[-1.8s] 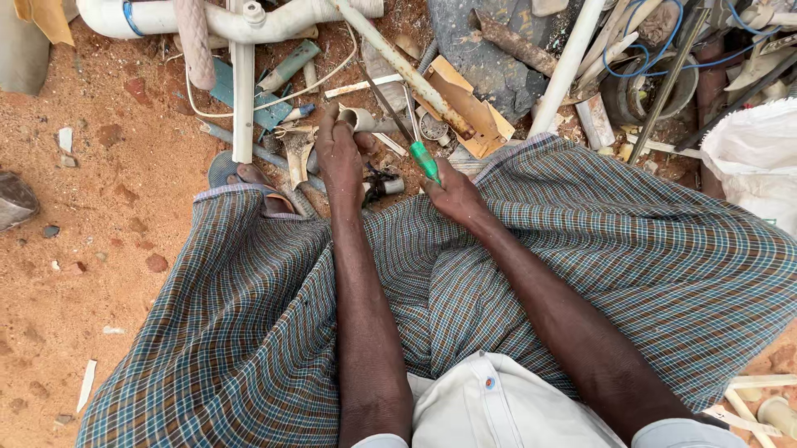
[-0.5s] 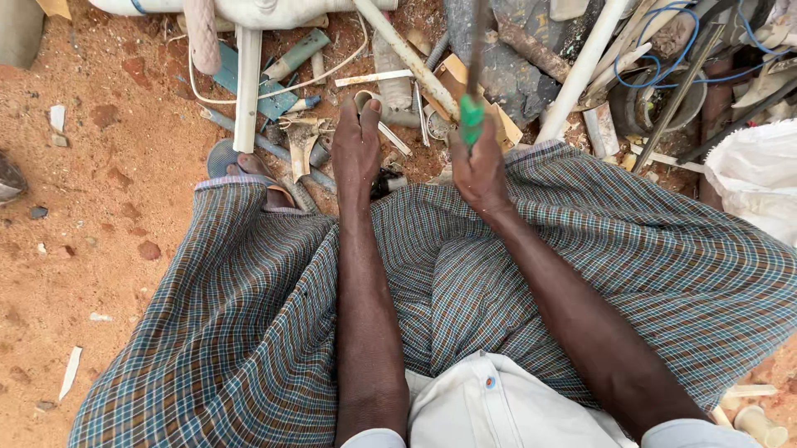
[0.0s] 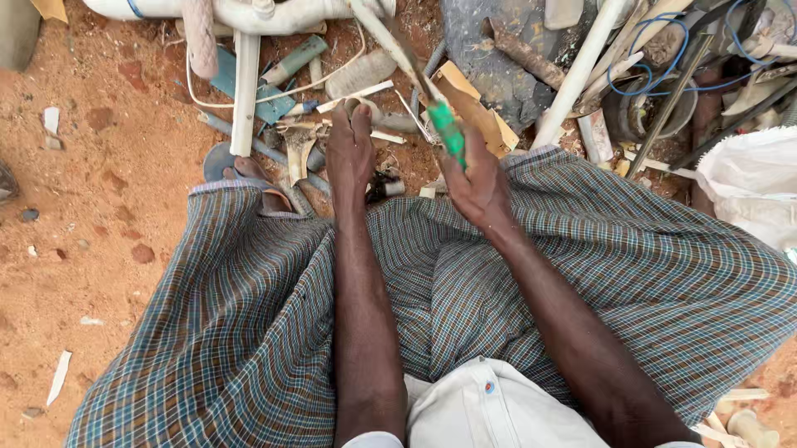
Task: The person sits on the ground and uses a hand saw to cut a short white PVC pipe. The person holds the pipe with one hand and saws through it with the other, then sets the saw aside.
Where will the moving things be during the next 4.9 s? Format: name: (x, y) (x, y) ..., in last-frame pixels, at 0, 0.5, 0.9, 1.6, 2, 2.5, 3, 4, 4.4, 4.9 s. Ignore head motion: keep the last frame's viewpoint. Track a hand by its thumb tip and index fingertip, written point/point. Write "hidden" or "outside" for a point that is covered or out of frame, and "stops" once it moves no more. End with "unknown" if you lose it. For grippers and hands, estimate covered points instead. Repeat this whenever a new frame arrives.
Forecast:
green-handled saw blade: (426, 90) (434, 98) (425, 127) (453, 78) (438, 125) (430, 140) (425, 159) (467, 225) (460, 222) (777, 265)
short white PVC pipe: (384, 118) (386, 120) (384, 113) (389, 119) (385, 115) (392, 125) (389, 140) (407, 230) (419, 235) (407, 211)
left hand: (361, 107)/(352, 98) (359, 104)/(352, 99) (358, 105)/(354, 102) (370, 103)/(365, 106) (360, 124)/(358, 126) (365, 120)/(360, 121) (381, 119)/(363, 113) (364, 200)/(377, 186) (384, 203)/(397, 197) (362, 186)/(378, 184)
right hand: (446, 158)/(457, 139) (456, 162)/(468, 143) (448, 184)/(454, 167) (461, 148)/(475, 124) (454, 189)/(464, 179) (456, 207)/(462, 196) (443, 208)/(452, 192) (472, 288)/(488, 241) (468, 287)/(480, 240) (585, 324)/(599, 284)

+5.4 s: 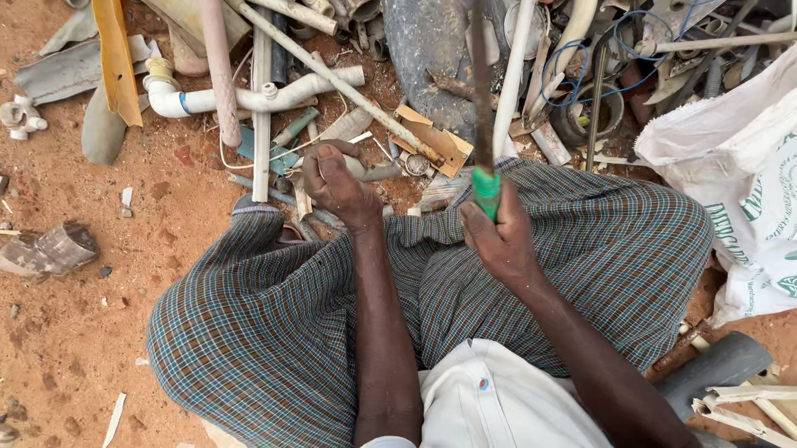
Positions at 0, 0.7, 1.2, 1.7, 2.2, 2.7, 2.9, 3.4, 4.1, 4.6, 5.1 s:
green-handled saw blade: (483, 131) (490, 157) (427, 178) (390, 203) (419, 241) (511, 126) (417, 225) (456, 157) (454, 148) (421, 234) (412, 230)
short white PVC pipe: (361, 171) (356, 179) (332, 195) (343, 194) (356, 212) (345, 182) (353, 206) (360, 201) (374, 165) (338, 165) (330, 168)
left hand: (321, 159)/(341, 161) (316, 165)/(338, 170) (277, 178)/(293, 182) (296, 183)/(309, 178) (302, 185)/(322, 179) (273, 180)/(306, 173) (284, 186)/(309, 175) (248, 187)/(289, 158) (340, 166)/(374, 144) (304, 168)/(343, 149) (303, 169)/(343, 155)
right hand: (468, 215)/(474, 188) (451, 225)/(455, 205) (445, 234)/(450, 227) (412, 246)/(416, 227) (425, 253)/(431, 236) (440, 207)/(446, 191) (413, 237)/(419, 219) (450, 200)/(449, 193) (436, 209)/(438, 192) (455, 278)/(455, 244) (452, 270)/(446, 237)

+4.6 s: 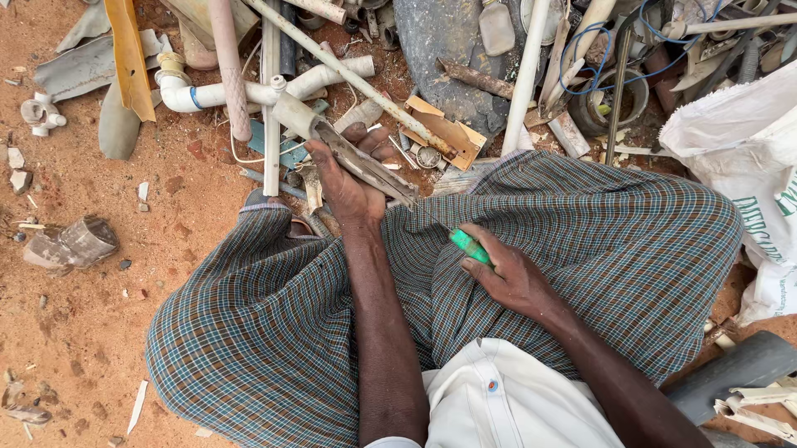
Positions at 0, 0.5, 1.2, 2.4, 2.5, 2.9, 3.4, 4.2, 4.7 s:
green-handled saw blade: (430, 219) (420, 215) (428, 216) (440, 222) (439, 223) (438, 220) (433, 226) (444, 206) (440, 207)
short white PVC pipe: (342, 147) (335, 150) (332, 139) (303, 161) (305, 162) (311, 167) (325, 163) (391, 152) (395, 150)
left hand: (307, 150)/(348, 130) (306, 152)/(349, 136) (306, 149)/(354, 132) (265, 161)/(296, 150) (270, 163)/(290, 157) (276, 159)/(297, 159) (288, 159)/(320, 145) (371, 139)/(387, 129) (376, 142)/(390, 133)
right hand: (464, 266)/(465, 229) (460, 257)/(456, 223) (460, 263)/(456, 229) (484, 264)/(477, 228) (489, 261)/(476, 222) (480, 260)/(474, 222) (464, 274)/(464, 241) (468, 247)/(470, 214) (467, 254)/(466, 224)

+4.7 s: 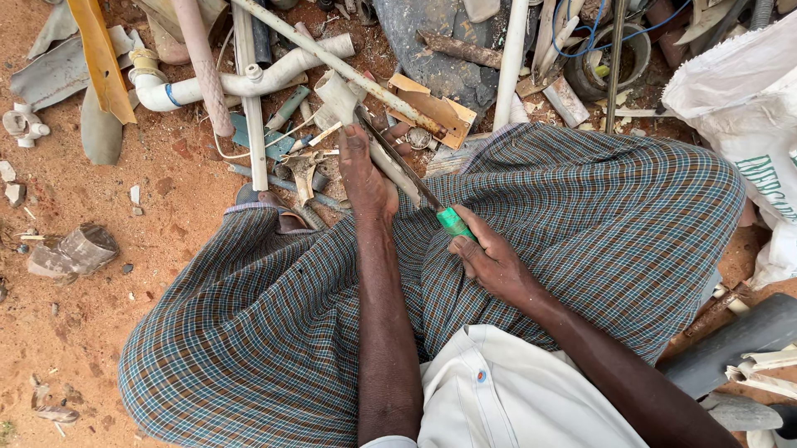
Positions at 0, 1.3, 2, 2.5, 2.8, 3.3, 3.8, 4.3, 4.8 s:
green-handled saw blade: (426, 193) (431, 187) (424, 199) (442, 166) (460, 174) (477, 194) (459, 186) (408, 202) (400, 207)
short white PVC pipe: (371, 137) (392, 138) (343, 140) (393, 143) (389, 142) (352, 134) (359, 140) (300, 140) (291, 151)
left hand: (347, 132)/(366, 119) (368, 132)/(392, 123) (328, 139)/(341, 122) (393, 145)/(383, 119) (388, 145)/(378, 122) (370, 152)/(368, 120) (376, 145)/(367, 120) (323, 141)/(259, 146) (289, 150)/(297, 141)
right hand: (457, 241)/(455, 208) (455, 234)/(457, 195) (461, 237)/(456, 203) (464, 235)/(467, 198) (490, 242)/(493, 201) (516, 242)/(512, 200) (503, 225)/(494, 186) (452, 249)/(445, 208) (448, 252)/(437, 212)

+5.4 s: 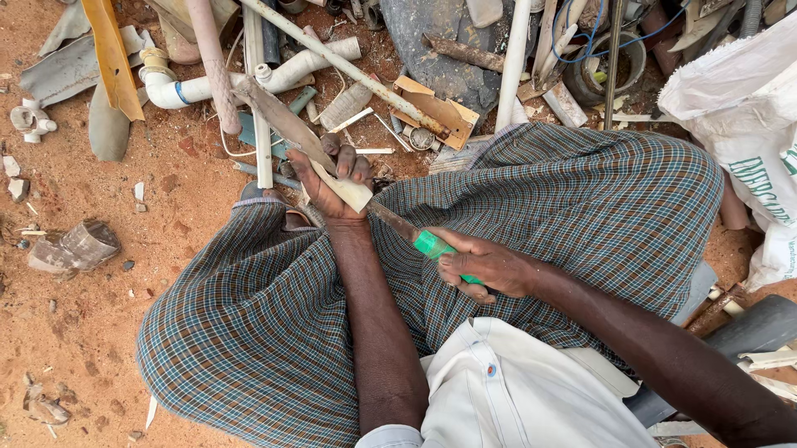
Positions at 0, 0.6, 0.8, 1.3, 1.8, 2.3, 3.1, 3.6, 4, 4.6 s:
green-handled saw blade: (396, 223) (396, 214) (394, 226) (407, 200) (407, 210) (398, 196) (389, 215) (384, 214) (389, 206) (412, 189)
short white PVC pipe: (305, 142) (310, 141) (307, 153) (318, 142) (301, 169) (299, 164) (291, 144) (275, 149) (286, 151) (280, 168)
left hand: (284, 155)/(324, 147) (291, 151)/(318, 128) (287, 167)/(304, 127) (317, 138)/(328, 138) (289, 151)/(310, 153) (275, 170)/(303, 158) (269, 158)/(293, 139) (258, 167)/(296, 154) (278, 151)/(297, 140) (251, 171)/(275, 150)
right hand: (442, 259)/(426, 230) (441, 251)/(426, 219) (442, 255)/(420, 229) (439, 233)/(430, 195) (447, 242)/(437, 206) (446, 242)/(436, 205) (438, 253)/(422, 219) (437, 249)/(419, 224) (435, 249)/(421, 207) (468, 238)/(457, 195)

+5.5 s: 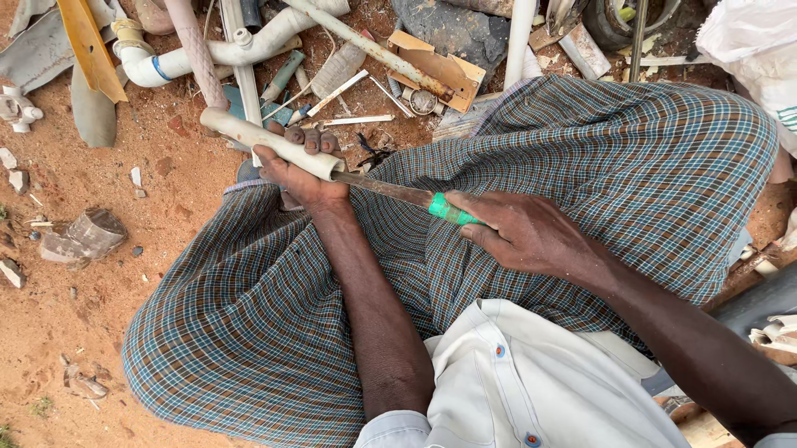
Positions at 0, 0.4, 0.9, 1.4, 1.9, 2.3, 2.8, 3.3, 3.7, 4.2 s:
green-handled saw blade: (401, 193) (391, 175) (403, 199) (399, 195) (381, 174) (383, 182) (391, 166) (464, 137) (428, 144) (409, 187)
short white PVC pipe: (274, 143) (290, 123) (285, 135) (269, 131) (272, 111) (257, 112) (272, 123) (267, 150) (270, 141) (271, 144)
left hand: (252, 154)/(273, 126) (275, 142)/(295, 119) (273, 140)/(295, 122) (271, 140)/(294, 118) (268, 137)/(292, 118) (265, 137)/(290, 116) (279, 136)/(304, 121) (253, 153)/(270, 129) (253, 150)/(270, 118) (257, 147)/(269, 127)
right hand: (464, 234)/(450, 196) (451, 235)/(442, 193) (451, 236)/(438, 196) (448, 237)/(435, 195) (438, 229)/(428, 188) (436, 231)/(426, 187) (442, 221)/(437, 182) (501, 196)/(502, 149) (471, 208)/(473, 162) (463, 236)/(451, 198)

